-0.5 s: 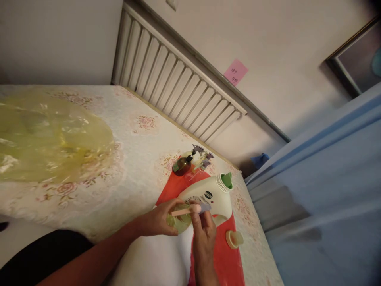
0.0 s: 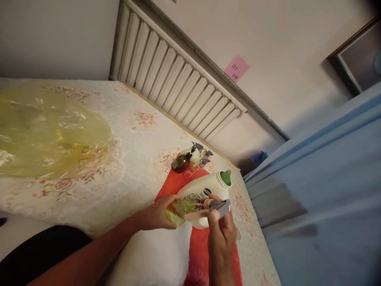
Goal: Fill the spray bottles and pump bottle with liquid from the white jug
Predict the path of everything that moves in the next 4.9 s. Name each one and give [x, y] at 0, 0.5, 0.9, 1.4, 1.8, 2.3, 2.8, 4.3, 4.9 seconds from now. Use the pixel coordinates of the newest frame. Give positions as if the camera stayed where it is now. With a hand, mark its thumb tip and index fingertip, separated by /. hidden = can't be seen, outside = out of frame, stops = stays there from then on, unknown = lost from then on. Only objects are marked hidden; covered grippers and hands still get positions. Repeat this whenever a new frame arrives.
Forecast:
yellow translucent spray bottle: [179, 211] [180, 208] [178, 201] [178, 199] [174, 191] [171, 185] [165, 179] [176, 193] [178, 195]
grey and peach trigger spray head: [217, 208] [262, 222] [253, 228] [202, 248] [198, 248] stops
white jug with green spout: [204, 195] [204, 195] [204, 195] [204, 195] [204, 195] [204, 200] [200, 193] [221, 216] [223, 222]
right hand: [211, 209]/[209, 198] [245, 215]/[243, 202] [251, 229]/[248, 223] [211, 248]/[205, 245] [218, 220]/[219, 214] [215, 210]/[216, 212] [213, 200]/[215, 200] [236, 207]/[238, 209] [237, 213]/[240, 215]

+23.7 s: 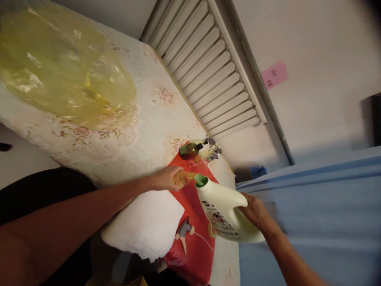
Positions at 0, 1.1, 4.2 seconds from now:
white jug with green spout: [227, 211] [224, 196] [205, 186]

